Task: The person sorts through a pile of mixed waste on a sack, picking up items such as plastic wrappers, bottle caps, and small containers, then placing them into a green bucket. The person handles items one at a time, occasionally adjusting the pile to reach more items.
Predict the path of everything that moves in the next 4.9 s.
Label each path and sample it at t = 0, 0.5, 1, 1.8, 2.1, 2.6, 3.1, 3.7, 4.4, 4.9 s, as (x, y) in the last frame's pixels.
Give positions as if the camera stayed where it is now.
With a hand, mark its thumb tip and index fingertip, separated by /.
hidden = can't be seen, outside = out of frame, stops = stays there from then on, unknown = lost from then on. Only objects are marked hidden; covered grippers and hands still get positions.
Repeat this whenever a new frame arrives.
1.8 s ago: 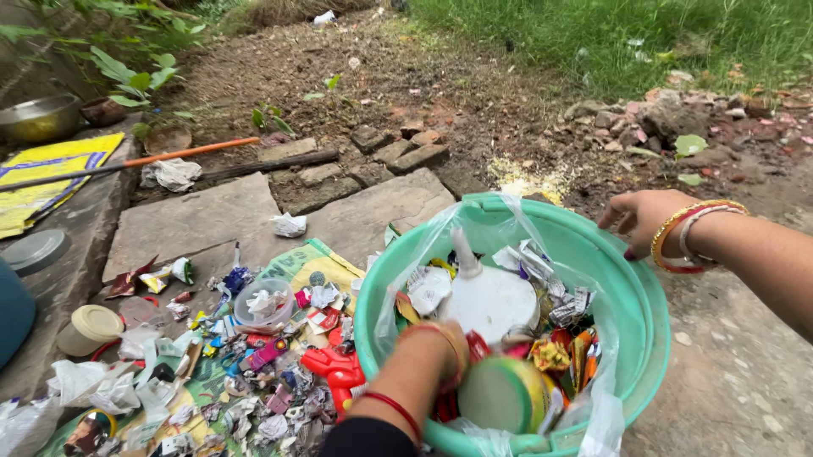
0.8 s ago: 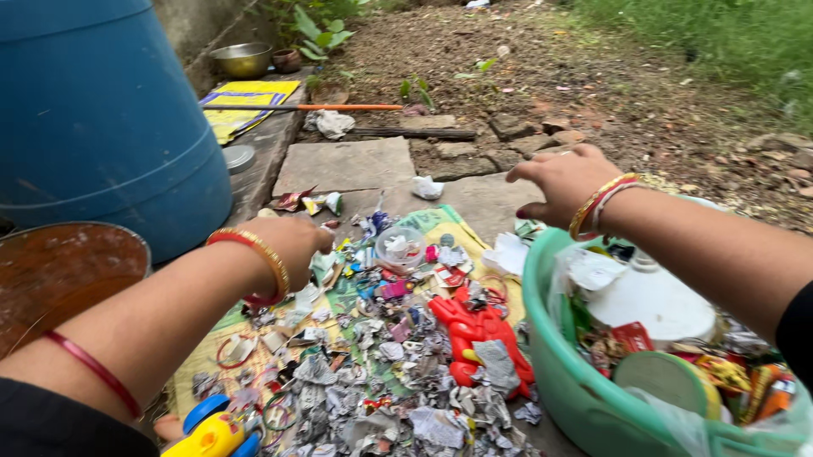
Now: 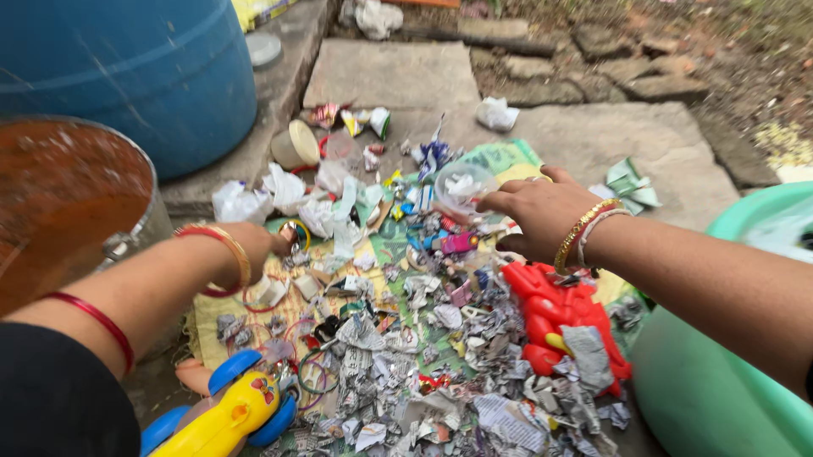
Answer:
small dark brown wrapper: (287, 235) (299, 232) (288, 231) (532, 242) (650, 275) (703, 279) (771, 245) (727, 275) hidden hidden
left hand: (249, 270)/(280, 254) (293, 253)/(296, 227) (287, 262)/(289, 242) (502, 221)/(507, 194) (626, 287)/(628, 230) (659, 247)/(667, 234) (746, 282)/(763, 211) (730, 323)/(723, 289) (700, 300)/(694, 289) (694, 309)/(698, 293)
right hand: (502, 249)/(478, 208) (442, 249)/(426, 220) (444, 246)/(428, 218) (550, 287)/(529, 209) (657, 291)/(651, 263) (770, 324)/(738, 277) (797, 264)/(787, 242) (729, 276)/(734, 262) (673, 274)/(695, 271) (705, 267)/(714, 259)

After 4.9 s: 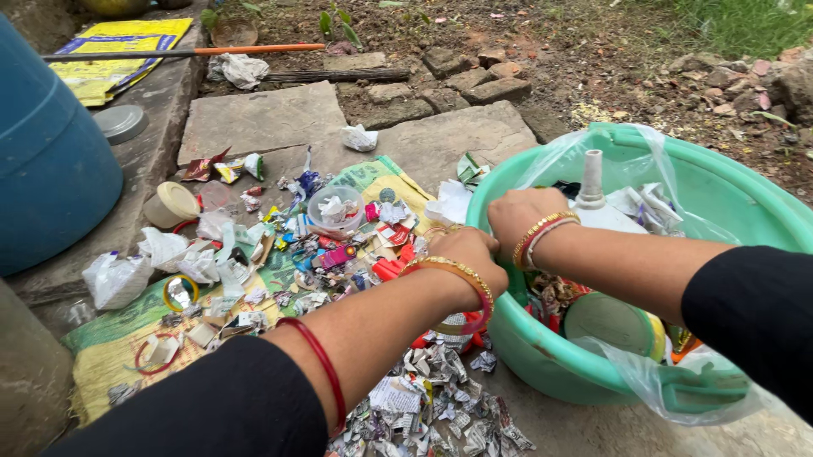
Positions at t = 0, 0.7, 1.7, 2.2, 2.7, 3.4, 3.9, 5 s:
small cream cardboard box with brown edge: (202, 334) (202, 334) (202, 334) (202, 334) (212, 321) (245, 266) (427, 203) (544, 235)
left hand: (488, 276)/(498, 262) (320, 302)/(322, 254) (171, 345)/(178, 319) (135, 386)/(159, 350) (209, 353)/(213, 320) (243, 308)/(250, 263) (419, 266)/(410, 184) (372, 279)/(359, 192)
right hand: (503, 239)/(511, 232) (435, 252)/(457, 230) (340, 253)/(295, 222) (329, 292)/(293, 250) (357, 284)/(328, 248) (349, 266)/(319, 213) (454, 239)/(440, 164) (512, 201)/(506, 136)

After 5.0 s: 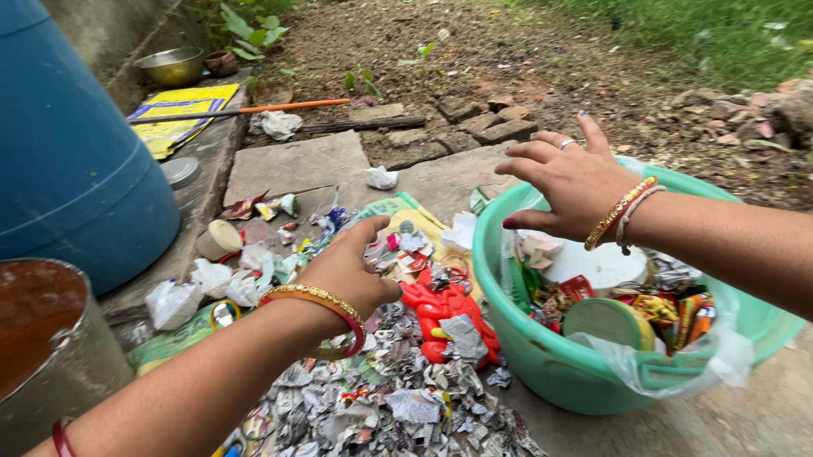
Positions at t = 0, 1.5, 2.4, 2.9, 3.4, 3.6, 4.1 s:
small cream cardboard box: hidden (211, 363) (291, 238) (464, 214) (534, 268) (535, 276) (535, 276)
left hand: (393, 292)/(381, 220) (211, 384)/(215, 351) (268, 270)/(272, 248) (437, 270)/(441, 227) (513, 291)/(529, 246) (464, 295)/(479, 247) (330, 324)/(338, 264)
right hand: (511, 223)/(503, 169) (326, 308)/(311, 276) (338, 257)/(318, 211) (540, 311)/(490, 246) (663, 302)/(607, 243) (649, 295)/(595, 237) (515, 295)/(454, 237)

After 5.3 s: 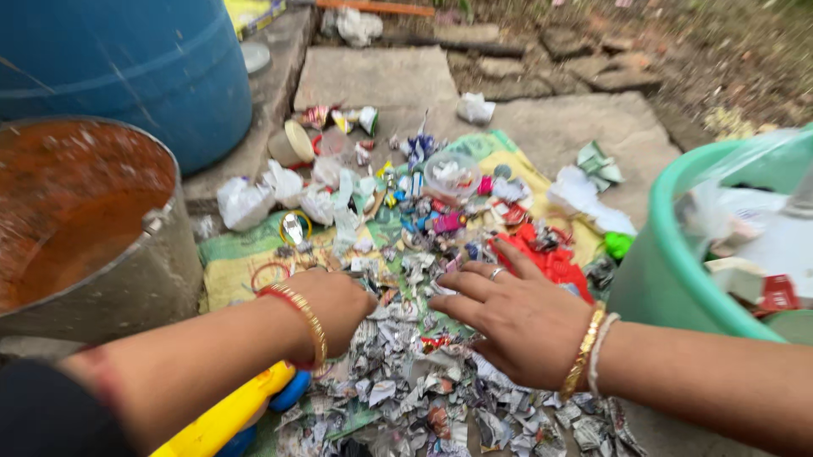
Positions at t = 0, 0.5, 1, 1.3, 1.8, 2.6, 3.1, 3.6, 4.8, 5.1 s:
dark green bangle: (319, 349) (319, 349) (322, 349) (326, 352) (428, 246) outside hidden hidden hidden hidden
left hand: (334, 330)/(356, 316) (310, 373)/(313, 363) (310, 395)/(326, 378) (313, 373)/(319, 365) (420, 237)/(427, 227) outside outside (682, 248)/(686, 230) (408, 286)/(403, 272) (445, 265)/(435, 261)
right hand: (485, 349)/(434, 302) (486, 333)/(444, 287) (519, 339)/(480, 293) (526, 337)/(488, 285) (638, 322)/(595, 264) outside outside outside (538, 288)/(540, 263) (537, 284)/(537, 264)

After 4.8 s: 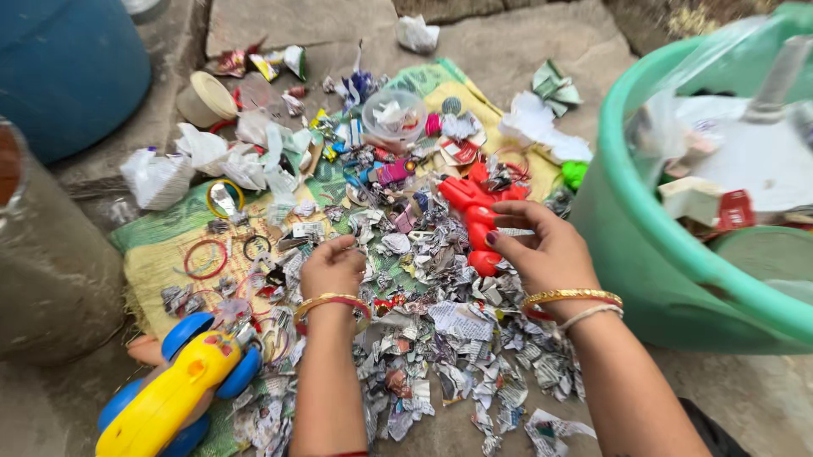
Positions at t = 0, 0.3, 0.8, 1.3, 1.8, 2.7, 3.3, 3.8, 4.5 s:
crumpled white paper scrap: (396, 242) (389, 233) (380, 207) (528, 200) (688, 238) hidden hidden hidden hidden
left hand: (358, 255)/(351, 241) (402, 224)/(392, 221) (383, 216)/(375, 213) (496, 213)/(496, 178) (715, 282)/(714, 236) (656, 253)/(640, 230) (684, 251)/(666, 221) (655, 195)/(668, 145) (425, 230)/(407, 196)
right hand: (493, 241)/(493, 212) (494, 235)/(493, 212) (489, 222)/(485, 196) (585, 207)/(576, 156) (726, 237)/(720, 185) outside/(791, 272) outside/(791, 275) outside (538, 241)/(525, 200)

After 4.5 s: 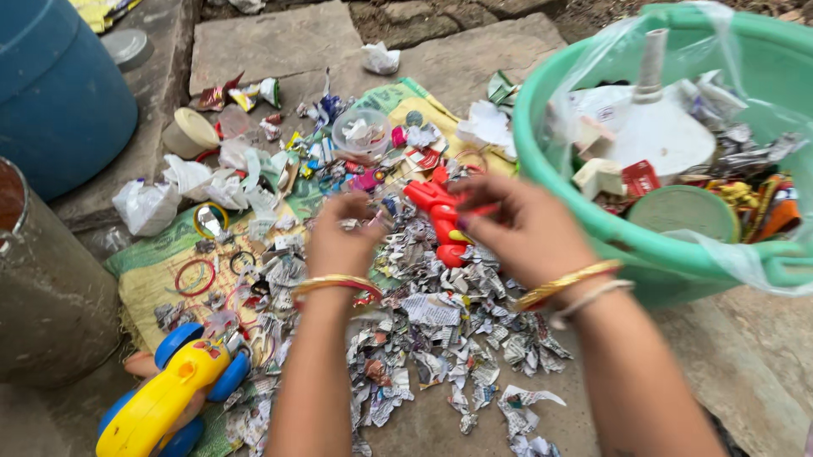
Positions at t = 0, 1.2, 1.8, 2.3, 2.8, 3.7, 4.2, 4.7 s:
printed newspaper scrap: (431, 308) (443, 308) (442, 215) (470, 203) (498, 177) (742, 150) hidden hidden
left hand: (384, 229)/(366, 200) (446, 325)/(435, 302) (436, 227)/(436, 225) (456, 201)/(461, 189) (496, 194)/(490, 161) (740, 168)/(754, 142) (714, 236)/(710, 226) (726, 255)/(712, 247)
right hand: (469, 226)/(457, 191) (465, 259)/(460, 238) (453, 238)/(450, 217) (478, 203)/(467, 203) (502, 179)/(489, 167) outside outside outside

